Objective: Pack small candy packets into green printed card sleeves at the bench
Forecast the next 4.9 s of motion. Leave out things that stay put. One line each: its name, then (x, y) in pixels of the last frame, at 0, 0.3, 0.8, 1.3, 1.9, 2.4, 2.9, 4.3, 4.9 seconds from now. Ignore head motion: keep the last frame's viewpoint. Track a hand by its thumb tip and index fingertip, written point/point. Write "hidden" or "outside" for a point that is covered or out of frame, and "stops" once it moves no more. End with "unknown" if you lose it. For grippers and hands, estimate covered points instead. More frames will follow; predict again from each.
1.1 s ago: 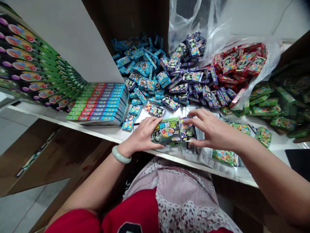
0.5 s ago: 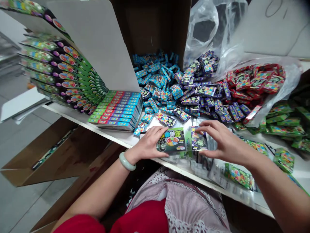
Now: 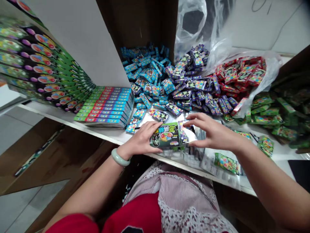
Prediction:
green and black printed card sleeve: (166, 136) (166, 135) (167, 137) (160, 137) (128, 146) (153, 138) (168, 138) (179, 158) (178, 160)
blue candy packet: (139, 115) (139, 115) (139, 115) (139, 115) (139, 116) (183, 127) (188, 139) (182, 138) (181, 142)
left hand: (163, 153)/(164, 124) (163, 152)/(165, 123) (164, 154)/(166, 125) (161, 154)/(156, 124) (131, 165)/(125, 132) (151, 151)/(150, 125) (165, 152)/(166, 124) (175, 135)/(175, 131) (177, 140)/(176, 142)
right hand: (190, 143)/(184, 127) (190, 145)/(185, 130) (184, 149)/(181, 129) (173, 134)/(169, 126) (141, 117)/(137, 115) (189, 120)/(188, 118) (190, 130)/(188, 127) (192, 141)/(193, 137) (188, 143)/(189, 145)

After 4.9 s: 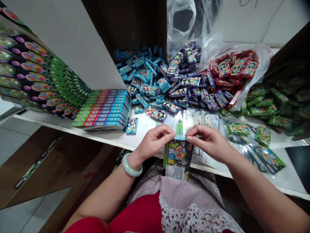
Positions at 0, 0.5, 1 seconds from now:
left hand: (175, 136)/(174, 138) (177, 136)/(174, 140) (173, 142)/(174, 137)
right hand: (186, 138)/(188, 140) (188, 138)/(189, 142) (190, 143)/(188, 140)

